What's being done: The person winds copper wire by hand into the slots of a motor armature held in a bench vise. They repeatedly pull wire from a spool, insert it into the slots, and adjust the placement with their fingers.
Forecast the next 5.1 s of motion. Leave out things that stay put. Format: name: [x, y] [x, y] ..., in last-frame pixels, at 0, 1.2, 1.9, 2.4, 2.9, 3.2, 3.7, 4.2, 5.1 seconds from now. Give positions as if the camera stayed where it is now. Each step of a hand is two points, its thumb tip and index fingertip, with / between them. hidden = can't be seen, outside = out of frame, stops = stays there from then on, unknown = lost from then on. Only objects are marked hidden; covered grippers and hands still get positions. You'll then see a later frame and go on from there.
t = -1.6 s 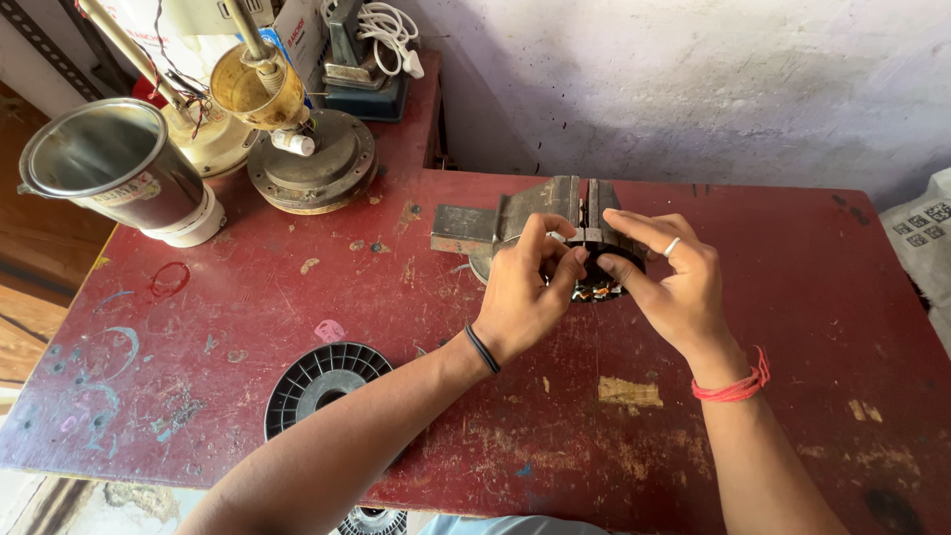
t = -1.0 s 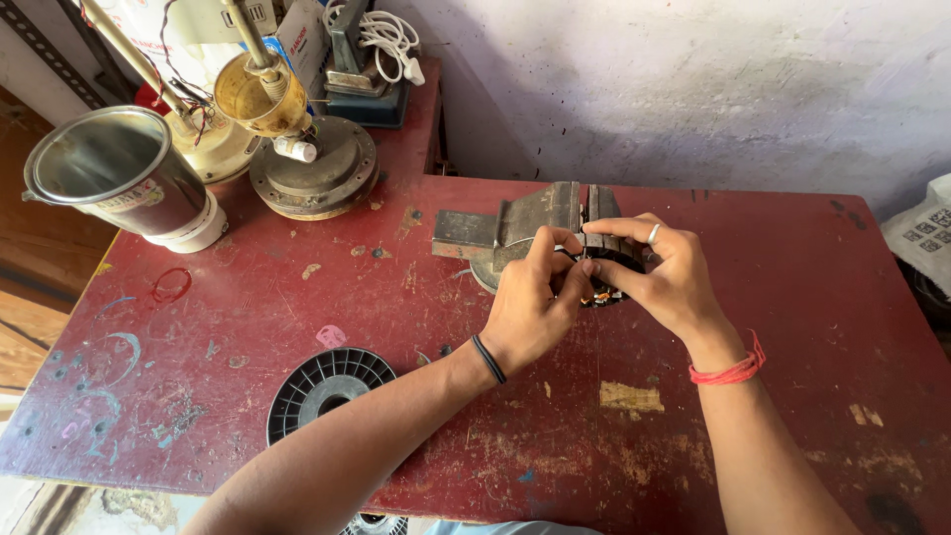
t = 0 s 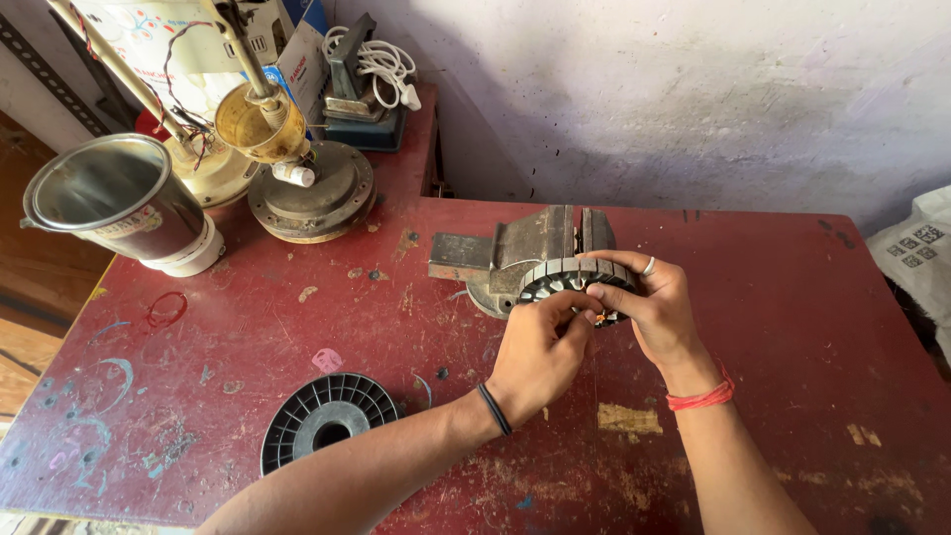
thin copper wire: [597, 311] [584, 320] [590, 367] [590, 384] [592, 360] [594, 337] [598, 364] [598, 360] [589, 290]
left hand: [585, 313]/[595, 313] [582, 315]/[576, 363] [608, 385]/[569, 411] [601, 444]/[550, 452] [618, 393]/[559, 409] [613, 348]/[585, 376] [618, 407]/[582, 416] [623, 405]/[600, 428] [592, 285]/[584, 327]
right hand: [594, 289]/[590, 262] [589, 301]/[589, 274] [594, 297]/[594, 269] [592, 298]/[592, 267] [594, 296]/[590, 269] [595, 290]/[592, 271] [597, 301]/[608, 270] [592, 313]/[593, 298] [605, 290]/[610, 268]

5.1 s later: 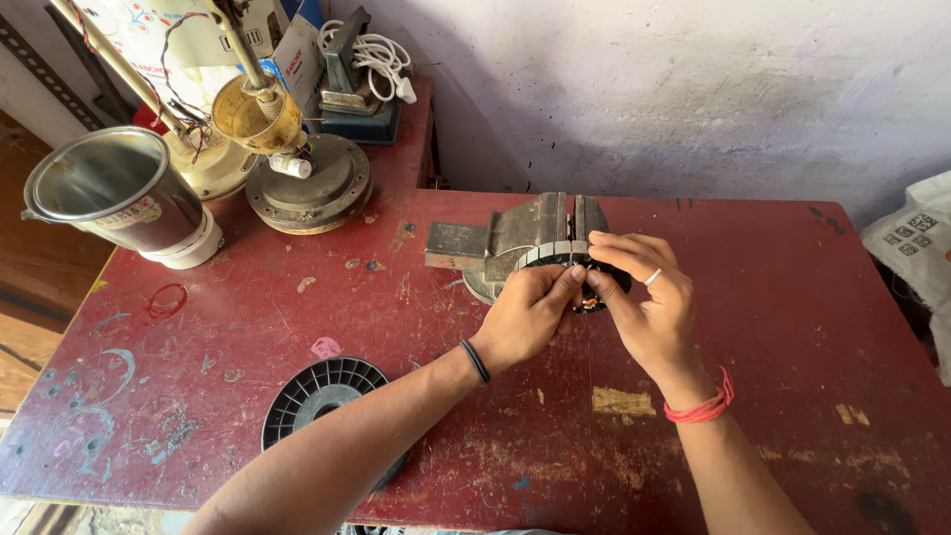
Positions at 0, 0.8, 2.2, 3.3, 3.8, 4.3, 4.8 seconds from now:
thin copper wire: [576, 272] [571, 270] [581, 296] [575, 321] [578, 328] [581, 339] [589, 347]
left hand: [579, 267]/[572, 308] [574, 266]/[571, 306] [589, 300]/[576, 333] [589, 332]/[556, 362] [589, 353]/[550, 376] [595, 385]/[552, 402] [611, 426]/[567, 432]
right hand: [591, 271]/[595, 249] [584, 269]/[580, 233] [578, 274]/[573, 252] [584, 282]/[581, 256] [581, 278]/[579, 256] [581, 276]/[577, 255] [599, 276]/[607, 269]

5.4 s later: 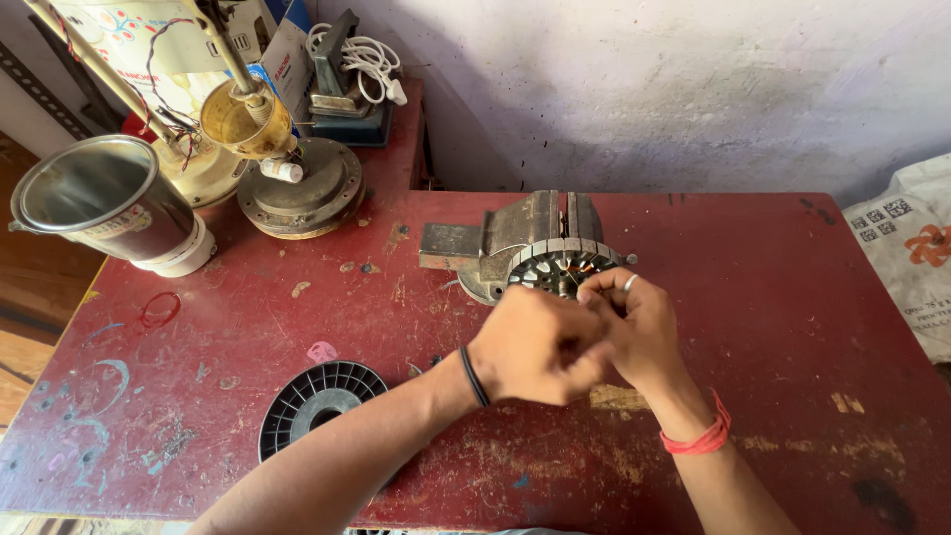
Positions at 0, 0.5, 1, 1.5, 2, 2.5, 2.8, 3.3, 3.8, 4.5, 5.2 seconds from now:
thin copper wire: [582, 294] [550, 367] [529, 328] [539, 332] [548, 331] [550, 326] [539, 333] [540, 342] [562, 303] [562, 281] [564, 270]
left hand: [603, 355]/[573, 358] [572, 282]/[566, 224] [569, 274]/[567, 221] [565, 275]/[563, 226] [571, 269]/[564, 242] [567, 265]/[560, 231] [543, 277]/[551, 224] [547, 294]/[552, 274] [558, 324]/[556, 315] [559, 287]/[543, 290] [557, 274]/[546, 271]
right hand: [582, 296]/[579, 299] [545, 388]/[544, 390] [585, 278]/[608, 210] [581, 272]/[594, 216] [588, 268]/[606, 229] [589, 262]/[607, 228] [585, 277]/[579, 246] [581, 271]/[584, 237] [577, 301]/[563, 290] [589, 319]/[585, 297] [584, 303]/[580, 284]

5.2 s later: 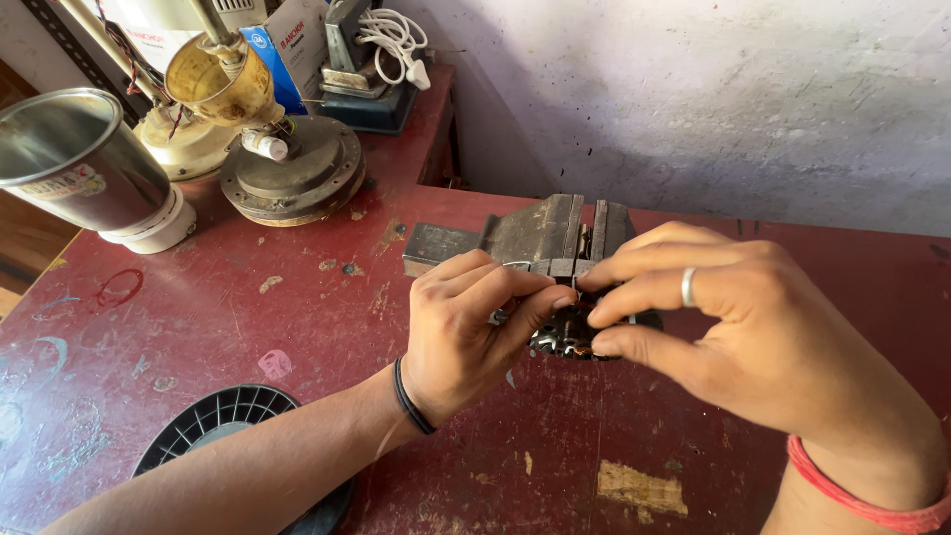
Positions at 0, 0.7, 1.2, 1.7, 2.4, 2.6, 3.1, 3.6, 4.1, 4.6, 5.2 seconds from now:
thin copper wire: [575, 293] [536, 319] [476, 418] [476, 430] [470, 449] [472, 461] [581, 387] [591, 411] [590, 421] [569, 387] [570, 351]
left hand: [564, 299]/[547, 291] [508, 329]/[556, 289] [563, 336]/[582, 293] [574, 341]/[582, 321] [582, 354]/[538, 376] [589, 377]/[537, 393] [598, 429]/[534, 434] [601, 471]/[542, 471] [593, 488]/[543, 485] [590, 529]/[514, 529] [512, 355]/[545, 363]
right hand: [600, 350]/[597, 319] [617, 329]/[597, 253] [605, 315]/[602, 238] [609, 315]/[602, 240] [592, 329]/[580, 270] [597, 328]/[584, 267] [587, 345]/[577, 291] [564, 346]/[570, 274] [595, 341]/[585, 270] [595, 368]/[573, 314] [575, 373]/[577, 366]

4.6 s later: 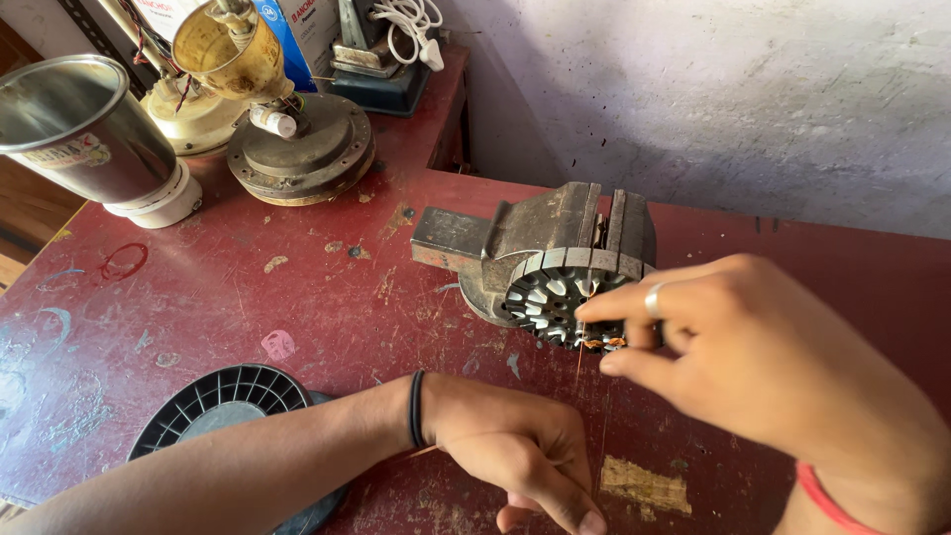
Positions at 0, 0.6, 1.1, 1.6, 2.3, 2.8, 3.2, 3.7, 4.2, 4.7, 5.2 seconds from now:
thin copper wire: [578, 379] [580, 342] [588, 278] [590, 291] [586, 360] [598, 323] [584, 275] [587, 276] [588, 276] [594, 284] [604, 299]
left hand: [595, 523]/[516, 519] [519, 345]/[553, 354] [584, 306]/[593, 231] [589, 321]/[532, 337] [613, 447]/[586, 430] [594, 371]/[576, 378] [570, 281]/[561, 321] [572, 281]/[565, 321] [574, 284]/[572, 305] [582, 299]/[591, 282] [592, 310]/[605, 289]
right hand: [606, 360]/[585, 305] [585, 364]/[588, 357] outside [620, 311]/[606, 219] [612, 332]/[600, 283] [627, 351]/[616, 326] [641, 313]/[657, 271] [633, 310]/[627, 243] [621, 302]/[618, 227] [614, 322]/[610, 246] [640, 306]/[616, 239]

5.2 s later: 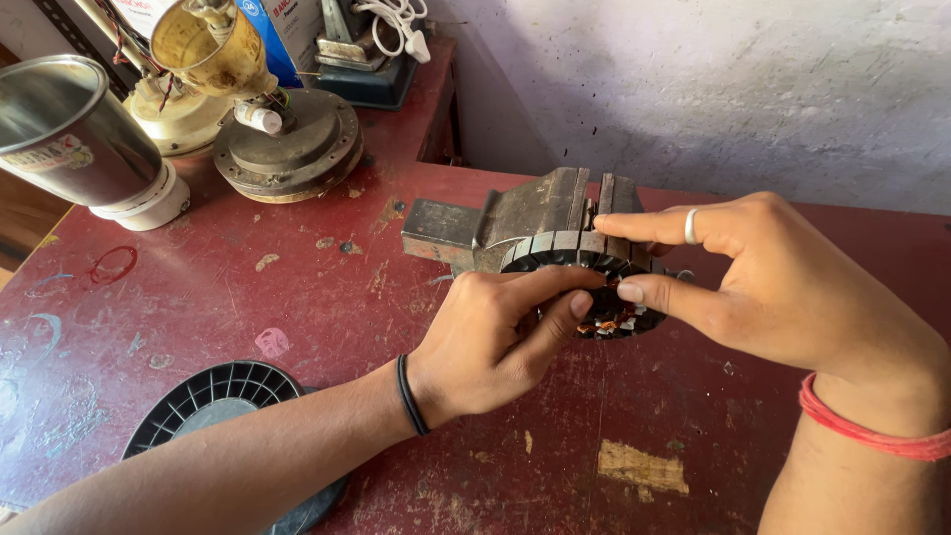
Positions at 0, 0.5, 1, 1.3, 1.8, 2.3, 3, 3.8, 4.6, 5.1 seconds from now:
thin copper wire: [594, 290] [580, 275] [570, 277] [576, 294] [584, 315] [595, 338] [597, 350] [587, 338] [584, 311] [569, 374]
left hand: [582, 301]/[595, 279] [568, 279]/[572, 291] [558, 277]/[550, 306] [571, 313]/[559, 330] [579, 342]/[563, 355] [587, 381]/[572, 393] [592, 416]/[562, 421] [583, 458]/[570, 464] [571, 298]/[564, 317] [525, 245]/[526, 260]
right hand: [631, 296]/[606, 229] [625, 284]/[618, 225] [591, 295]/[574, 230] [606, 303]/[587, 252] [599, 318]/[591, 278] [605, 315]/[601, 272] [609, 308]/[594, 261] [627, 295]/[613, 245] [613, 351]/[604, 339] [610, 391]/[596, 368]

